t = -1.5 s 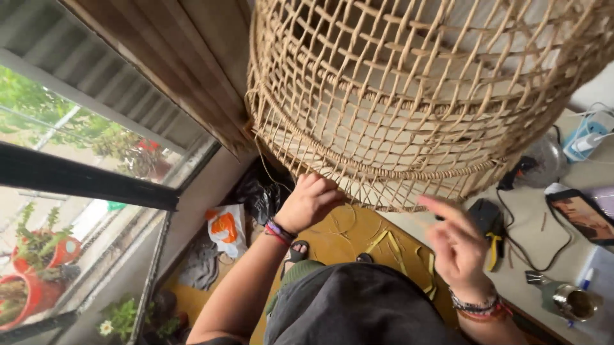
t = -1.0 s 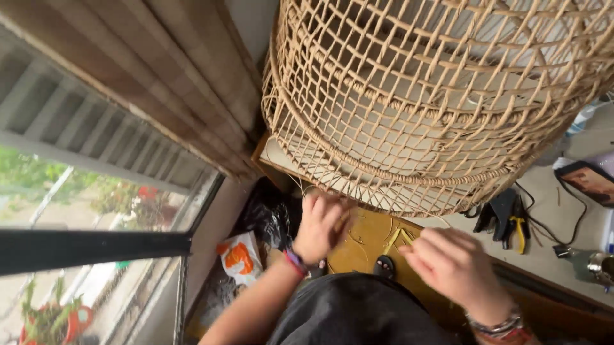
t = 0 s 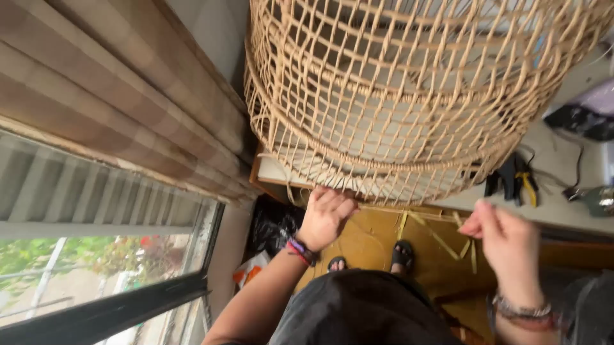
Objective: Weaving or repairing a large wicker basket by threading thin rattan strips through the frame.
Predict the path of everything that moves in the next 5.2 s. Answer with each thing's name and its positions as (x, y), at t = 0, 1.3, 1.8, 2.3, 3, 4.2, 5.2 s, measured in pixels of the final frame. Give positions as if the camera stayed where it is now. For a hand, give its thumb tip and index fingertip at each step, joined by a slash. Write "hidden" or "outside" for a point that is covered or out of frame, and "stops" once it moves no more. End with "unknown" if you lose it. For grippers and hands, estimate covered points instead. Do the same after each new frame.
long thin rattan strand: (432, 218) (491, 193) (447, 191) (399, 187) (381, 203) (464, 193) (453, 190)
right hand: (474, 204)/(465, 210) (518, 193)/(521, 197) (469, 194)/(475, 193) (405, 190)/(408, 188) (396, 201)/(396, 173) (491, 195)/(482, 192) (469, 189)/(459, 187)

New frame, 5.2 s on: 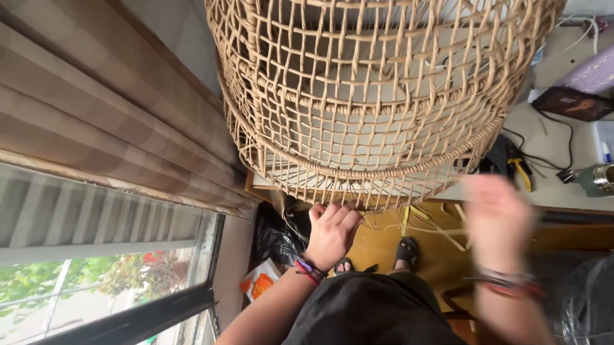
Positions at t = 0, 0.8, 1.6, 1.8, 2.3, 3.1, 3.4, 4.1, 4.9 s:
long thin rattan strand: (446, 188) (434, 188) (445, 187) (422, 190) (393, 191) (402, 188) (387, 193) (430, 189) (430, 188)
right hand: (461, 186)/(452, 185) (456, 186)/(451, 181) (467, 189)/(458, 183) (447, 189)/(447, 185) (418, 192)/(421, 190) (427, 189)/(422, 183) (417, 191)/(414, 184) (458, 188)/(454, 187) (457, 187)/(456, 187)

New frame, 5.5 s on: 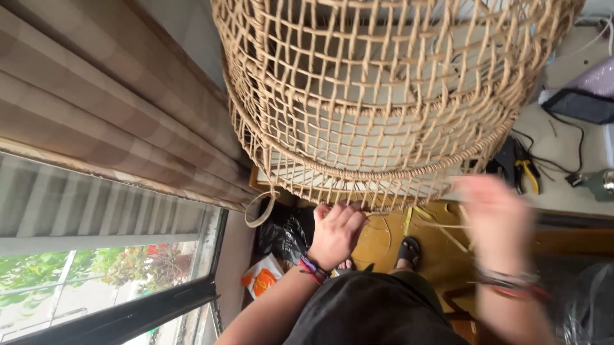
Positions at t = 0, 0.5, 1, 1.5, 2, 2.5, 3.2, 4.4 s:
long thin rattan strand: (436, 190) (399, 192) (367, 219) (365, 220) (368, 227) (306, 206) (279, 179) (284, 184)
left hand: (367, 219)/(359, 221) (370, 221)/(361, 221) (365, 224)/(363, 224) (364, 222)/(362, 223) (362, 226)/(360, 228) (271, 153)/(262, 152) (270, 150)/(275, 153) (276, 150)/(283, 159)
right hand: (455, 185)/(455, 180) (409, 197)/(416, 186) (374, 216)/(367, 189) (376, 217)/(368, 183) (373, 232)/(372, 226) (321, 212)/(320, 210) (289, 184)/(290, 178) (305, 188)/(299, 185)

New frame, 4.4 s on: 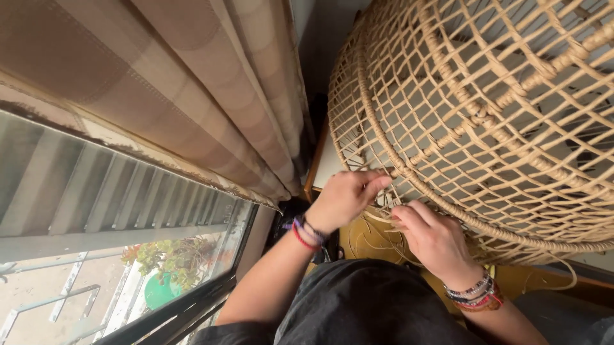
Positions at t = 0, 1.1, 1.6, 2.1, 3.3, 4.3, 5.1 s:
long thin rattan strand: (382, 213) (518, 231) (521, 232) (548, 249) (569, 240) (536, 240) (541, 233)
left hand: (391, 178)/(387, 185) (390, 178)/(377, 184) (377, 172)/(372, 180) (388, 174)/(369, 188) (387, 176)/(368, 192) (385, 183)/(384, 182) (382, 204)/(414, 191)
right hand: (399, 220)/(392, 214) (554, 241)/(562, 248) (555, 237)/(555, 241) (576, 240)/(558, 250) (596, 244)/(590, 246) (571, 240)/(559, 242) (561, 236)/(574, 256)

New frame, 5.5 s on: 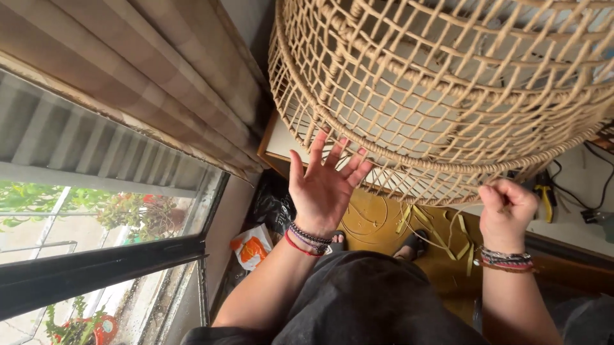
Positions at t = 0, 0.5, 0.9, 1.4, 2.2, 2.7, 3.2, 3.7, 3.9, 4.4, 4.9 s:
long thin rattan strand: (468, 190) (461, 198) (455, 204) (464, 198) (473, 190) (429, 190) (437, 188) (445, 222) (477, 239) (434, 232) (414, 246)
left hand: (292, 152)/(326, 136) (385, 183)/(398, 168) (386, 177)/(399, 174) (402, 176)/(404, 173) (394, 205)/(400, 193) (366, 198)/(367, 186) (334, 183)/(338, 177) (453, 268)/(446, 232) (421, 246)/(409, 238) (387, 239)/(378, 231) (411, 261)/(398, 209)
right hand: (482, 186)/(496, 209) (484, 188)/(474, 198) (472, 206)/(469, 200) (477, 196)/(486, 200) (486, 181)/(509, 207) (443, 188)/(451, 198) (453, 192)/(457, 197) (464, 243)/(468, 242) (545, 251)/(543, 242) (504, 253)/(511, 251) (439, 258)/(449, 259)

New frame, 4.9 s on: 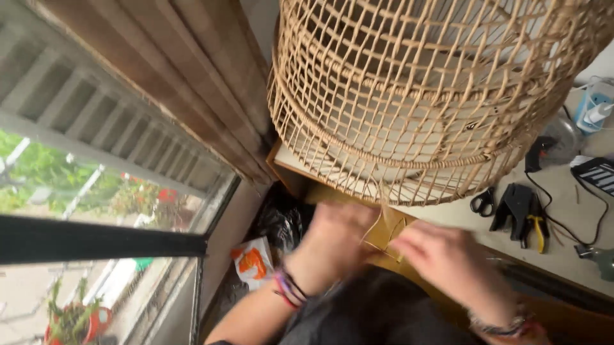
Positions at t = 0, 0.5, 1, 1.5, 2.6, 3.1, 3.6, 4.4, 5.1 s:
long thin rattan strand: (382, 235) (392, 222) (385, 231) (388, 206) (381, 222) (375, 202) (376, 214) (395, 214) (390, 211)
left hand: (379, 250)/(371, 202) (382, 253)/(391, 219) (359, 235)/(368, 210) (304, 215)/(302, 223) (353, 228)/(353, 224) (300, 201)/(301, 209) (327, 210)/(335, 201) (381, 226)/(382, 196) (364, 224)/(366, 221)
right hand: (401, 246)/(411, 248) (385, 251)/(391, 252) (407, 236)/(410, 235) (457, 234)/(462, 225) (397, 230)/(402, 228) (440, 221)/(447, 218) (414, 230)/(421, 223) (409, 227)/(411, 223) (417, 222)/(421, 217)

